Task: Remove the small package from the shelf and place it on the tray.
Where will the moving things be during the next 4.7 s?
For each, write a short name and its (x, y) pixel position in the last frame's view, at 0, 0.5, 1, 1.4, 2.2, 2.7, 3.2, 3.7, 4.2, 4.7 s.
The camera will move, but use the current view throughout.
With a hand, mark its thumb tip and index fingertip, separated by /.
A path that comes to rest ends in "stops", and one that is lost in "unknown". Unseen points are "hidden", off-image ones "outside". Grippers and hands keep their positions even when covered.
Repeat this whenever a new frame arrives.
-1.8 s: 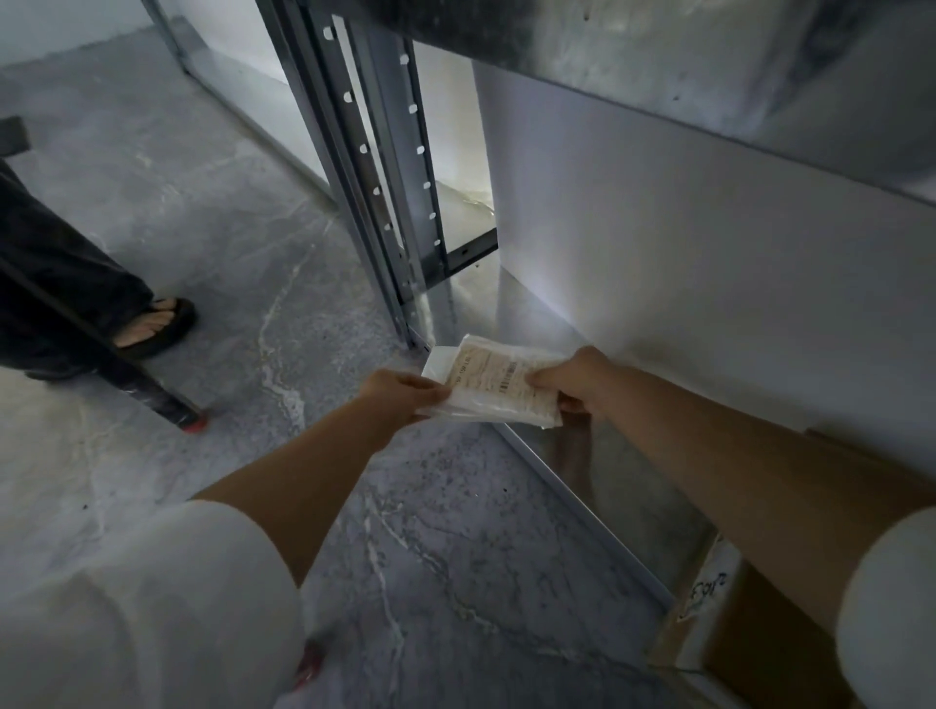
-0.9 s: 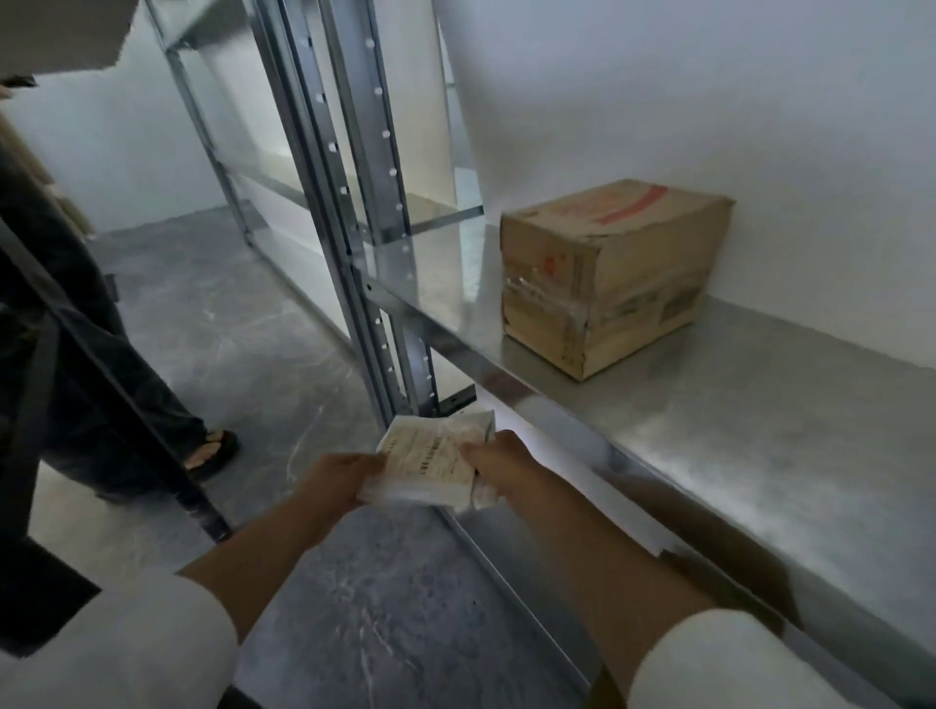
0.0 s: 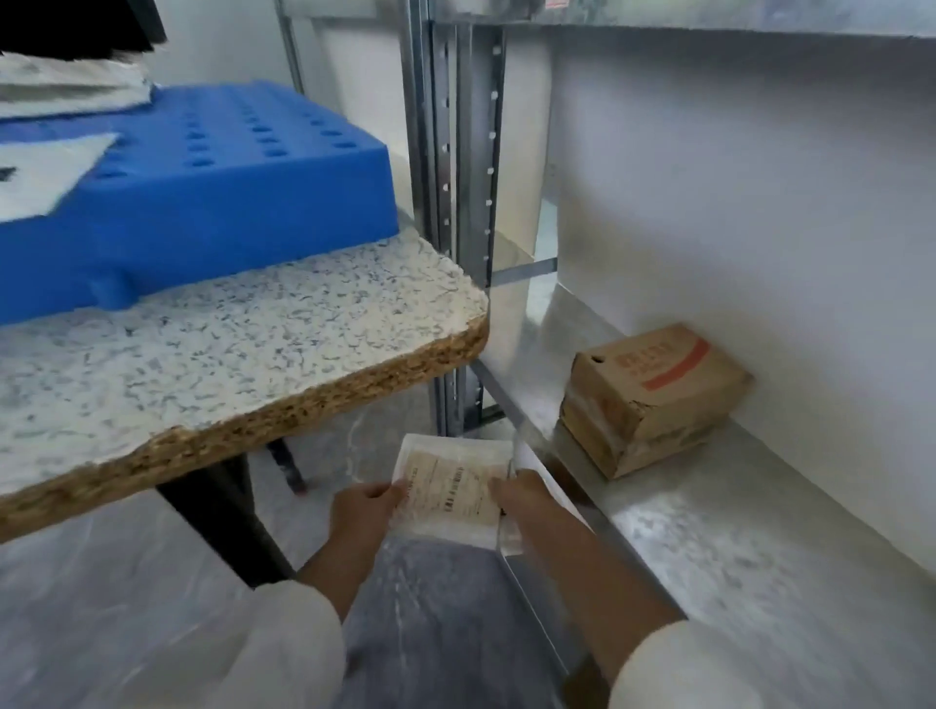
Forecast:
white mailer packets with yellowed label: (452, 491) (476, 526) (525, 589) (659, 636) hidden hidden outside outside outside (255, 88)
left hand: (408, 481)/(406, 488) (416, 520)/(425, 525) (448, 547)/(455, 552) (546, 500)/(531, 535) unknown
right hand: (488, 483)/(489, 480) (517, 504)/(517, 501) (602, 572)/(592, 564) (843, 657)/(813, 649) unknown

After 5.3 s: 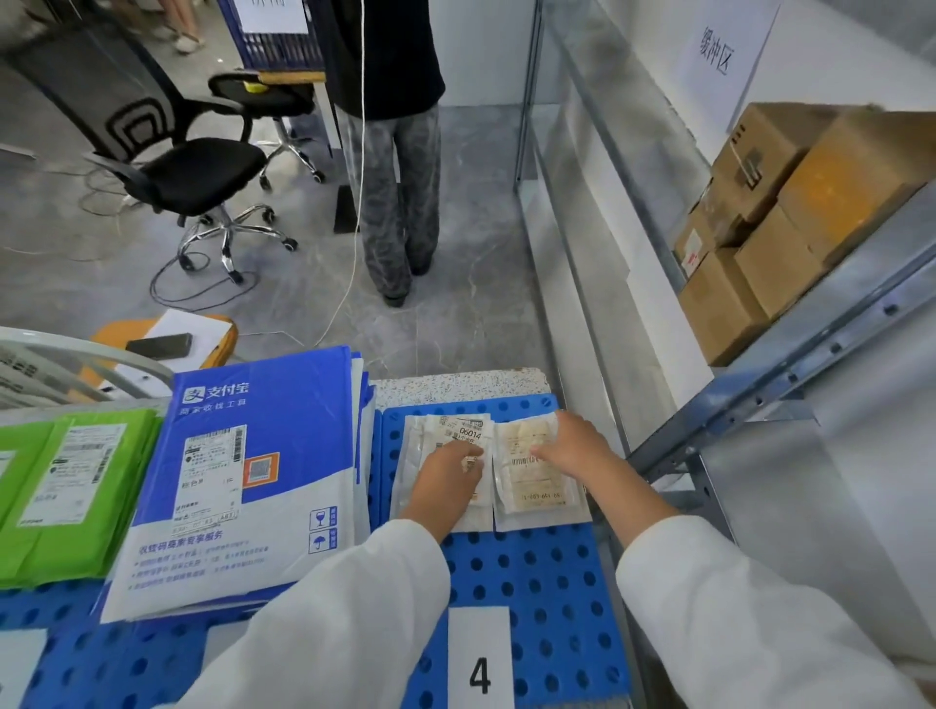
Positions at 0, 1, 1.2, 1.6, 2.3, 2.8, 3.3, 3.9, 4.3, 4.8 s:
left hand: (477, 459)/(480, 447) outside/(610, 668) outside unknown
right hand: (524, 447)/(539, 429) outside outside unknown

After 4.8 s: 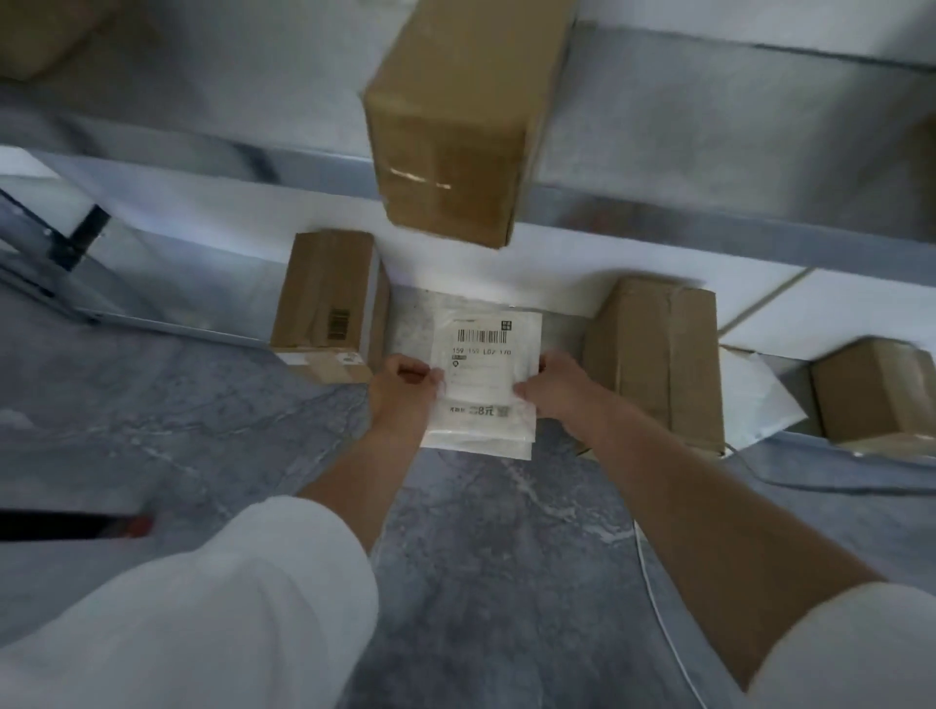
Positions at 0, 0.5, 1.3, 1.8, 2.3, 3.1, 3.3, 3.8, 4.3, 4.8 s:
white mailer packets with barcode label: (483, 382) (97, 345) hidden hidden hidden hidden hidden hidden hidden hidden
right hand: (515, 394)/(514, 379) (370, 439)/(404, 342) unknown

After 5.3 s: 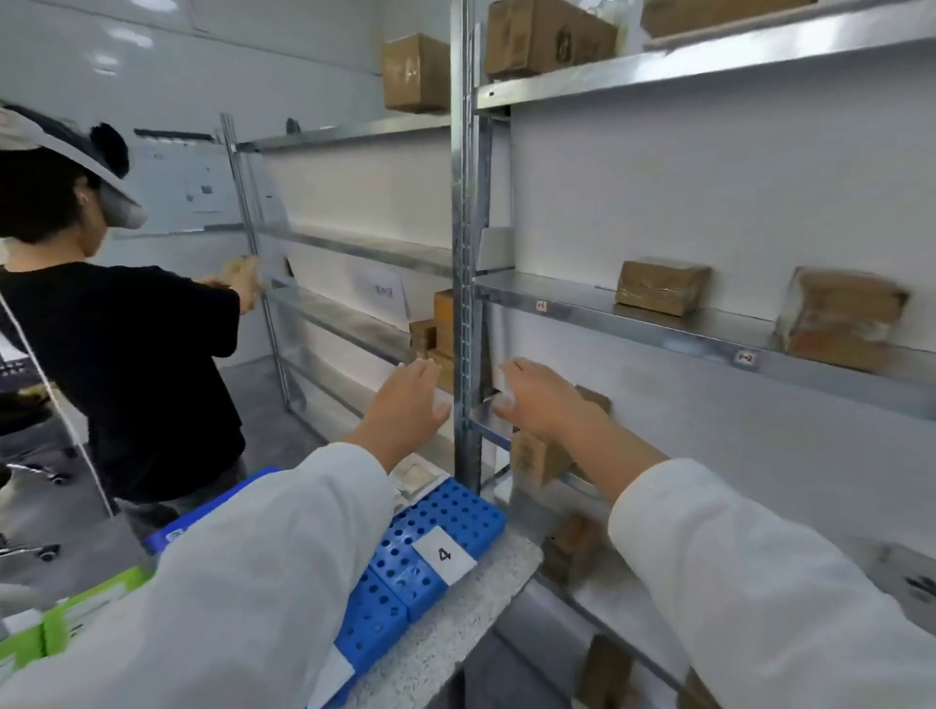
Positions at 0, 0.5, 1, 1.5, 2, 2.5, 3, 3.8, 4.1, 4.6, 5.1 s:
left hand: (451, 400)/(442, 364) (796, 537)/(774, 477) outside outside outside outside outside outside outside outside outside
right hand: (491, 402)/(500, 373) (844, 576)/(846, 508) outside outside outside outside outside outside outside outside outside

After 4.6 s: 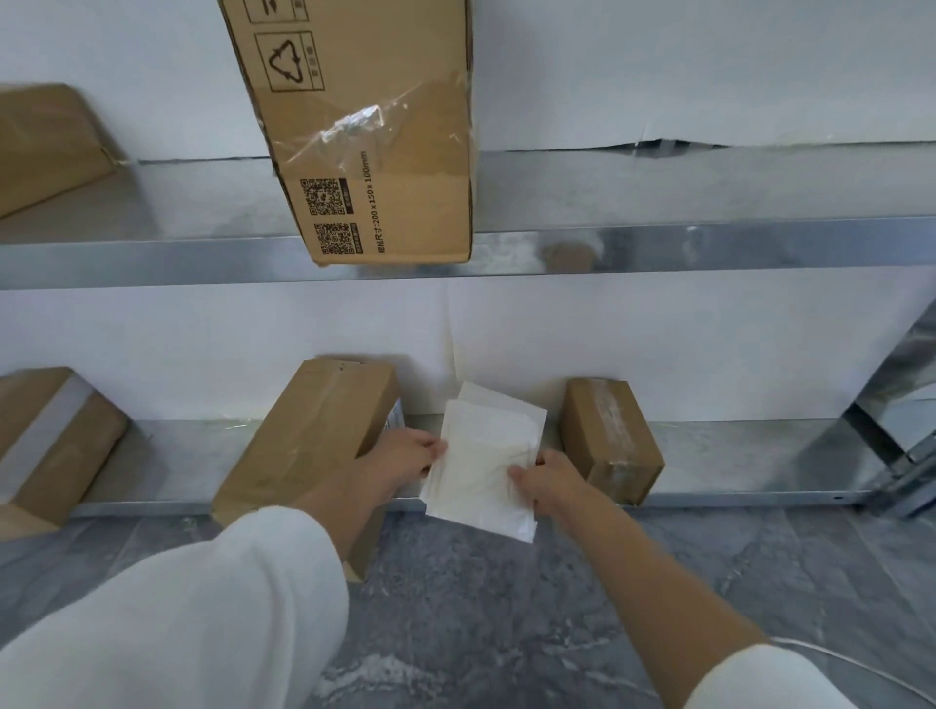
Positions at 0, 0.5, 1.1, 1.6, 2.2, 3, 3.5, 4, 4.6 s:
white mailer packets with 05010 label: (486, 463) (501, 427) (515, 439) (443, 405) hidden hidden hidden hidden hidden
left hand: (443, 444)/(444, 449) (454, 404)/(456, 420) (466, 395)/(463, 400) (355, 364)/(361, 385) unknown
right hand: (510, 467)/(514, 467) (532, 416)/(540, 416) (539, 418)/(544, 426) (483, 370)/(496, 398) unknown

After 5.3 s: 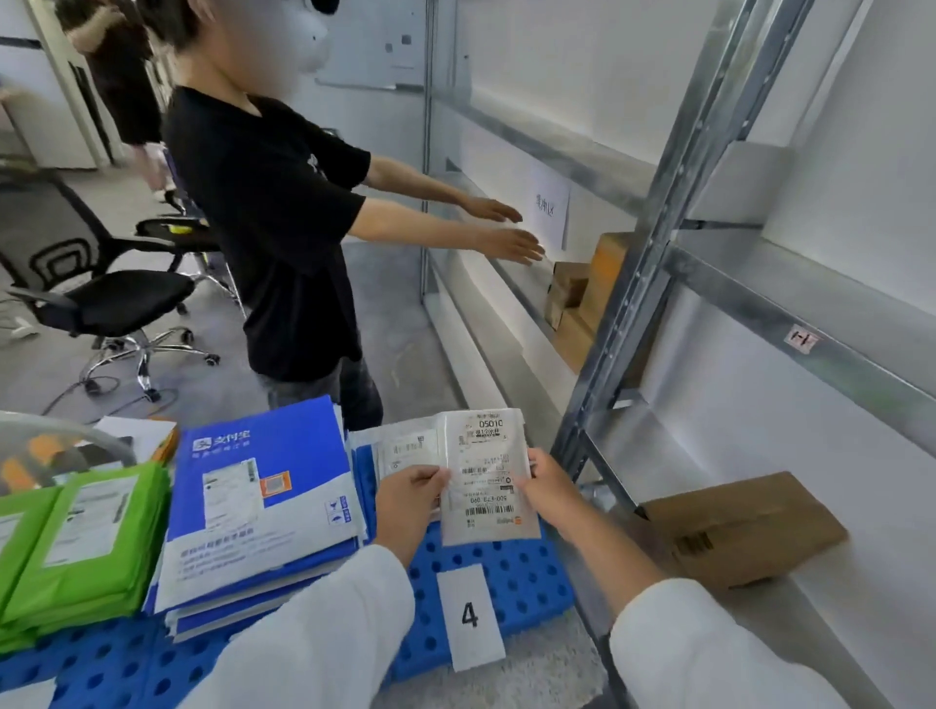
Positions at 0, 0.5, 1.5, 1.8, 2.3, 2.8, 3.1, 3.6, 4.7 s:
white mailer packets with 05010 label: (486, 475) (485, 436) (482, 467) stops
left hand: (445, 472)/(449, 472) (452, 442)/(451, 436) (433, 448)/(416, 435) (403, 470)/(382, 481) (398, 431)/(375, 424) (233, 461)/(220, 455) (196, 515)/(182, 520) (178, 490)/(165, 485) outside
right hand: (508, 462)/(510, 456) (509, 438)/(508, 422) (487, 471)/(496, 457) (483, 471)/(488, 460) (465, 428)/(475, 420) (336, 444)/(345, 446) (316, 482)/(340, 467) (326, 454)/(342, 446) (99, 528)/(124, 532)

